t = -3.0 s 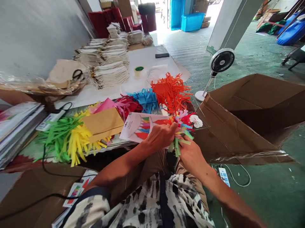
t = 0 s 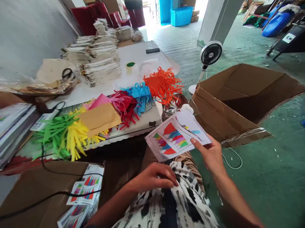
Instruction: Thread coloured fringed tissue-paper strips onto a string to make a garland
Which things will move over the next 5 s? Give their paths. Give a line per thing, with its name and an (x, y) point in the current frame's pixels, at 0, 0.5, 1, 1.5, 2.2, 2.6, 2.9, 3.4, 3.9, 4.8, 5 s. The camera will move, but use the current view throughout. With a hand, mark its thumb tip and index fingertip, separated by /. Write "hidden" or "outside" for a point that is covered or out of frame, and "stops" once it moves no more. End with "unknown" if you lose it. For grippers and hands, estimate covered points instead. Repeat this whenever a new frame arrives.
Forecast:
white packet with printed garland picture: (176, 135) (164, 162) (159, 166) (159, 169) (159, 170) (158, 167) (161, 164) (163, 166) (162, 168) (164, 171) (164, 171)
left hand: (174, 185)/(177, 177) (161, 156)/(157, 151) (152, 159)/(149, 148) (158, 169)/(156, 156) (159, 170)/(159, 159) (154, 161)/(153, 151) (153, 155)/(144, 139) (148, 153)/(149, 146) (148, 148)/(146, 146) (152, 150)/(155, 149) (154, 153)/(156, 149)
right hand: (190, 141)/(192, 134) (173, 155)/(173, 145) (168, 158)/(177, 140) (160, 163)/(166, 156) (160, 163)/(169, 159) (168, 158)/(170, 148) (174, 151)/(177, 141) (178, 156)/(178, 147) (181, 153)/(181, 153) (178, 151)/(174, 148) (179, 151)/(175, 148)

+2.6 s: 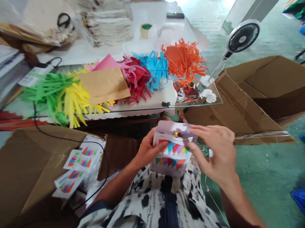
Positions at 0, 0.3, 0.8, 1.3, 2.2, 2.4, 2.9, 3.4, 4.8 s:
white packet with printed garland picture: (173, 151) (173, 148) (175, 150) (176, 153) (179, 155) stops
left hand: (168, 143)/(165, 133) (165, 137)/(155, 119) (159, 134)/(160, 127) (163, 128)/(159, 126) (166, 132)/(171, 130) (169, 135)/(172, 131) (169, 130)/(171, 124) (169, 131)/(172, 127) (177, 138)/(170, 133)
right hand: (189, 143)/(192, 133) (191, 137)/(194, 127) (193, 143)/(195, 134) (199, 140)/(201, 141) (197, 137)/(193, 134) (197, 137)/(194, 134) (197, 139)/(195, 135) (197, 139)/(195, 137) (193, 143)/(187, 139)

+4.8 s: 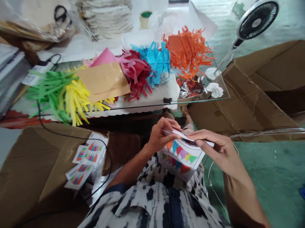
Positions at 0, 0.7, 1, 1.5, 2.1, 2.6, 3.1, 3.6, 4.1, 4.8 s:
white packet with printed garland picture: (182, 156) (182, 151) (181, 152) (181, 153) (182, 152) (180, 150) (179, 150) stops
left hand: (179, 136)/(171, 131) (176, 126)/(175, 127) (174, 127)/(174, 128) (183, 137)/(197, 129) (195, 132)/(197, 131) (194, 127)/(196, 132) (193, 128)/(193, 133) (191, 126)/(195, 130) (189, 124)/(193, 128) (188, 122)/(189, 126)
right hand: (196, 142)/(189, 138) (194, 142)/(201, 125) (194, 140)/(199, 127) (195, 139)/(197, 126) (194, 140)/(196, 127) (192, 139)/(196, 123) (193, 137)/(193, 124) (193, 133)/(191, 121) (192, 132)/(191, 120) (191, 132)/(192, 119)

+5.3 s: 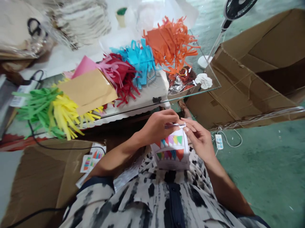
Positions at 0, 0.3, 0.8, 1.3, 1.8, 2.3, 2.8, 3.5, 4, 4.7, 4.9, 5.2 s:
white packet with printed garland picture: (171, 148) (170, 149) (171, 148) (172, 150) (173, 153) (171, 150) (171, 152) (167, 153) (166, 151) (170, 144) (171, 142) (170, 141)
left hand: (179, 127)/(182, 128) (179, 126)/(180, 128) (173, 129)/(174, 126) (169, 132)/(173, 125) (166, 133)/(168, 130) (165, 131)/(167, 126) (166, 162)/(172, 143) (162, 157)/(166, 146) (164, 152)/(166, 142) (165, 134)/(166, 136) (165, 135)/(167, 131) (167, 133)/(171, 126)
right hand: (184, 129)/(180, 120) (184, 130)/(180, 122) (187, 131)/(184, 124) (188, 132)/(186, 126) (187, 138)/(185, 132) (189, 136)/(186, 128) (193, 154)/(187, 152) (186, 153)/(180, 150) (180, 155)/(174, 144) (180, 139)/(175, 136) (183, 134)/(178, 131) (183, 131)/(179, 124)

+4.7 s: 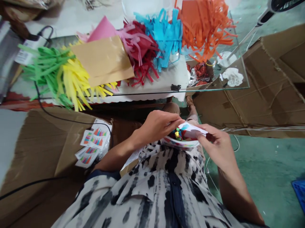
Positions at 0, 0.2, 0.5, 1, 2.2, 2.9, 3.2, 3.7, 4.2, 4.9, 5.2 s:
white packet with printed garland picture: (184, 136) (184, 133) (184, 133) (183, 134) (180, 147) (186, 139) (186, 138) (180, 137) (180, 135) (178, 133) (176, 133)
left hand: (183, 124)/(182, 126) (181, 125)/(183, 122) (183, 123)/(188, 118) (180, 130)/(181, 129) (174, 147)/(181, 147) (176, 135)/(183, 131) (174, 130)/(180, 127) (169, 132)/(181, 128) (174, 132)/(180, 125) (170, 126)/(176, 124) (169, 125)/(175, 123)
right hand: (195, 133)/(190, 129) (199, 128)/(194, 125) (199, 125)/(197, 118) (199, 131)/(196, 131) (191, 143)/(188, 143) (190, 144)/(187, 130) (197, 137)/(192, 129) (192, 140)/(187, 136) (188, 136)/(184, 130) (190, 132)/(181, 125) (190, 133)/(179, 125)

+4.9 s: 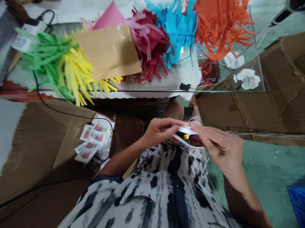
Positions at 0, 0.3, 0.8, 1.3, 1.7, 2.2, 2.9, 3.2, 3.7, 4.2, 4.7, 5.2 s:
white packet with printed garland picture: (188, 136) (186, 136) (187, 138) (190, 139) (189, 140) (181, 139) (185, 135) (189, 134) (190, 134) (193, 137) (190, 135) (189, 134)
left hand: (180, 128)/(186, 126) (180, 127)/(185, 125) (185, 129)/(192, 127) (185, 134)/(192, 127) (179, 153)/(189, 126) (177, 141)/(185, 130) (174, 125)/(177, 125) (179, 133)/(177, 129) (189, 131)/(178, 131) (191, 135)/(214, 131) (191, 134)/(210, 134) (191, 132)/(203, 133)
right hand: (201, 135)/(192, 128) (200, 136)/(191, 128) (199, 134)/(192, 124) (199, 137)/(194, 131) (197, 138)/(196, 132) (196, 143)/(190, 138) (201, 137)/(198, 127) (195, 140)/(208, 118) (199, 138)/(197, 134) (199, 139)/(197, 136) (203, 137)/(201, 134) (200, 136)/(204, 125)

